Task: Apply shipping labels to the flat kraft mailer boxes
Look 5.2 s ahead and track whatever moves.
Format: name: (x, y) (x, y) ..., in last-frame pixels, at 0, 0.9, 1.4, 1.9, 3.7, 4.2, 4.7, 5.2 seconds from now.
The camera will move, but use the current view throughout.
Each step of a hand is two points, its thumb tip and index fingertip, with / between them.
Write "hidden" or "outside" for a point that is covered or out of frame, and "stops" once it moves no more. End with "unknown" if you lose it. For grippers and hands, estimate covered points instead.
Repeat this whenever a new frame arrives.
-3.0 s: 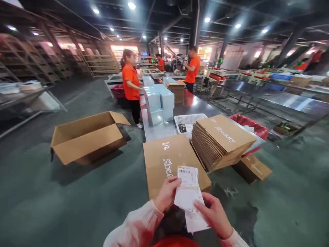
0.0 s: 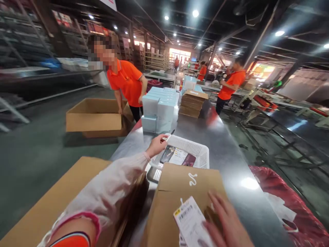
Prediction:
single white shipping label: (194, 225) (198, 230) stops
white pen with black ends: (169, 138) (217, 194) (215, 201) (216, 202) hidden hidden (217, 195) (213, 202)
left hand: (164, 143)/(167, 138) (199, 234)/(199, 220) (200, 236)/(198, 220) (202, 239)/(200, 222) unknown
right hand: (206, 218)/(209, 196) (197, 194)/(203, 199) (194, 198)/(202, 211) (196, 197)/(205, 210) unknown

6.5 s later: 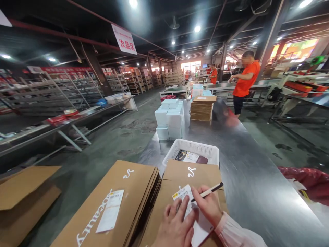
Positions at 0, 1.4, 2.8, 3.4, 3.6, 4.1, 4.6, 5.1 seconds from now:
white pen with black ends: (207, 192) (215, 189) (208, 191) stops
left hand: (195, 228)/(196, 208) (196, 223)/(198, 206) stops

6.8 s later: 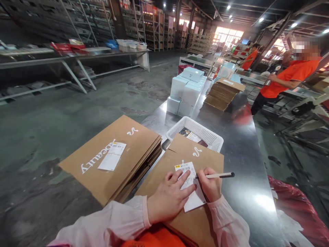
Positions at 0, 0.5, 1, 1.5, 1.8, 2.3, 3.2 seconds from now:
white pen with black ends: (215, 176) (214, 175) (213, 175) (213, 175) (213, 175) (213, 175) (225, 174)
right hand: (201, 167)/(205, 181) (200, 167)/(204, 181) (200, 166)/(204, 180) (201, 167)/(205, 180) (201, 167)/(205, 181) (201, 167)/(204, 180) (208, 164)/(214, 177)

